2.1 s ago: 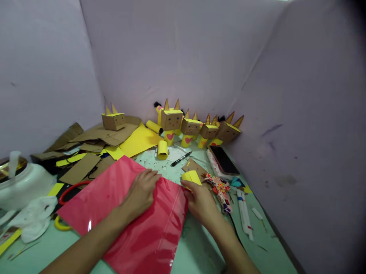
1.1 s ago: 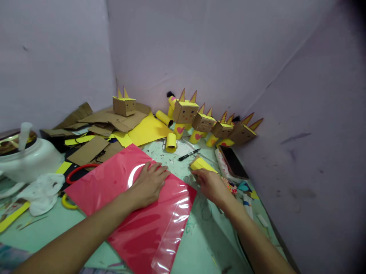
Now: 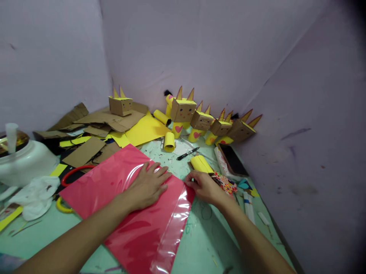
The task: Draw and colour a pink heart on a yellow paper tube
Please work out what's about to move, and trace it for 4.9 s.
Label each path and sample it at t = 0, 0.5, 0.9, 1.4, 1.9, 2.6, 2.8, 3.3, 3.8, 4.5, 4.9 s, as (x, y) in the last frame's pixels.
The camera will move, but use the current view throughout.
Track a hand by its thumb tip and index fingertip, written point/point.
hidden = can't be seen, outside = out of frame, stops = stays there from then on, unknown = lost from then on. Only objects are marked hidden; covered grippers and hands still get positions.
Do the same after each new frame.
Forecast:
right hand: (190, 183)/(186, 187) (188, 183)/(183, 182) (189, 183)/(188, 185) (200, 195)/(202, 201) (185, 205)/(182, 191) (200, 209)/(198, 217) (202, 210)/(204, 218) (211, 194)/(211, 176) (172, 237)/(166, 237) (198, 245)/(197, 262) (216, 266)/(208, 272)

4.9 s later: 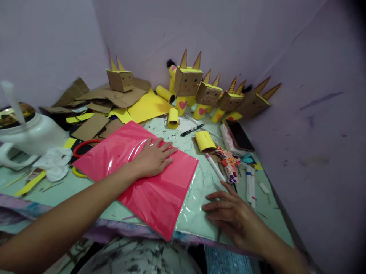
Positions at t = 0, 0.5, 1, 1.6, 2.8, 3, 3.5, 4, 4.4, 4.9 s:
pack of coloured paper in clear plastic sleeve: (137, 169) (141, 171) (145, 171) (149, 170) (145, 170) (146, 170) (149, 170) (148, 168) (144, 166) (143, 166)
left hand: (173, 159)/(177, 149) (172, 158)/(174, 147) (185, 176)/(183, 161) (187, 183)/(179, 184) (180, 182)/(177, 178) (181, 187)/(185, 177) (185, 199)/(177, 190) (174, 191)/(171, 195) (172, 191)/(171, 196) (175, 193)/(169, 194)
right hand: (214, 219)/(206, 223) (179, 190)/(177, 186) (196, 205)/(193, 208) (199, 201)/(192, 201) (191, 197)/(184, 198) (190, 196)/(183, 197) (193, 197)/(185, 198) (190, 197)/(183, 204) (177, 198)/(169, 198) (182, 193)/(170, 178)

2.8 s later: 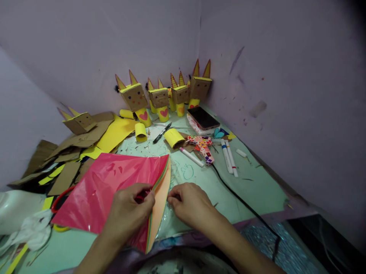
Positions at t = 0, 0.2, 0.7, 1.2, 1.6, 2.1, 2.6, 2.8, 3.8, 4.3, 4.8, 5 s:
pack of coloured paper in clear plastic sleeve: (113, 196) (114, 196) (115, 195) (114, 194) (111, 193) (107, 194) (103, 193) (101, 193) stops
left hand: (152, 191)/(154, 188) (155, 196)/(161, 183) (163, 205)/(158, 199) (150, 202)/(153, 207) (147, 204)/(151, 209) (150, 204)/(148, 208) (141, 198)/(143, 195) (138, 199)/(140, 194) (138, 199)/(144, 194) stops
right hand: (172, 200)/(168, 203) (172, 199)/(167, 203) (174, 198)/(167, 204) (171, 200)/(167, 210) (161, 207)/(153, 211) (160, 200)/(144, 191) (153, 198)/(142, 191) (150, 200)/(139, 190) (150, 206)/(145, 202) (151, 206)/(145, 203) stops

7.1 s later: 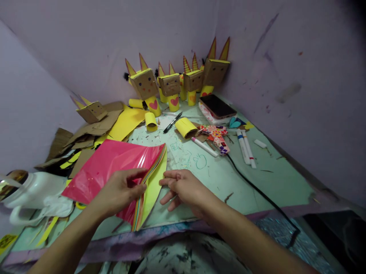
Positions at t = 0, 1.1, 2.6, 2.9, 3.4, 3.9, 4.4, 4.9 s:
left hand: (148, 184)/(149, 172) (149, 185)/(149, 173) (148, 184)/(150, 175) (147, 183)/(149, 174) (144, 183)/(150, 171) (149, 185)/(152, 171) (155, 191)/(149, 191) (150, 188)/(149, 194)
right hand: (161, 182)/(158, 173) (159, 187)/(146, 187) (157, 185)/(149, 185) (159, 187)/(146, 187) (162, 186)/(148, 173) (168, 186)/(161, 179) (170, 188)/(161, 177) (171, 181)/(164, 176)

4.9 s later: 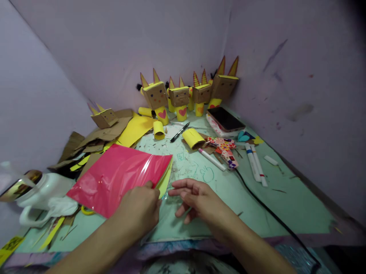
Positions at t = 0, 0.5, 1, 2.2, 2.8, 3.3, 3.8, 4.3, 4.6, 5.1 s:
left hand: (156, 199)/(154, 205) (145, 197)/(144, 205) (150, 196)/(147, 204) (144, 194)/(140, 203) (142, 195)/(137, 204) (147, 194)/(152, 179) (148, 192)/(148, 196) (156, 196)/(152, 200) (158, 196)/(154, 201) (158, 196)/(155, 199)
right hand: (178, 193)/(170, 187) (175, 222)/(155, 213) (175, 228)/(161, 218) (171, 208)/(161, 211) (170, 208)/(158, 210) (164, 205)/(158, 191) (155, 189)/(145, 187) (166, 193)/(160, 194) (167, 195)/(161, 194) (171, 198)/(163, 197)

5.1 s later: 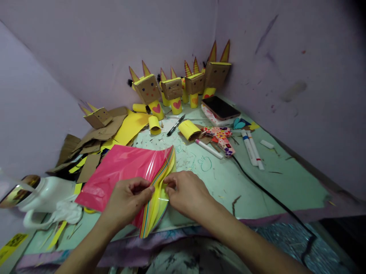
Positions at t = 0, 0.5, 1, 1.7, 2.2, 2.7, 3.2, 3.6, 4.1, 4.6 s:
left hand: (157, 188)/(155, 192) (159, 188)/(159, 193) (160, 189)/(161, 193) (160, 188)/(160, 194) (151, 192)/(161, 190) (163, 200)/(160, 201) (159, 197)/(155, 210) (152, 199)/(154, 208) (152, 193)/(152, 202) (160, 192)/(167, 183)
right hand: (170, 190)/(163, 190) (184, 196)/(175, 188) (178, 199)/(174, 199) (175, 199)/(170, 192) (173, 197)/(166, 190) (178, 207)/(173, 211) (177, 209)/(173, 213) (175, 208)/(170, 211) (167, 194)/(161, 200) (163, 193)/(160, 203)

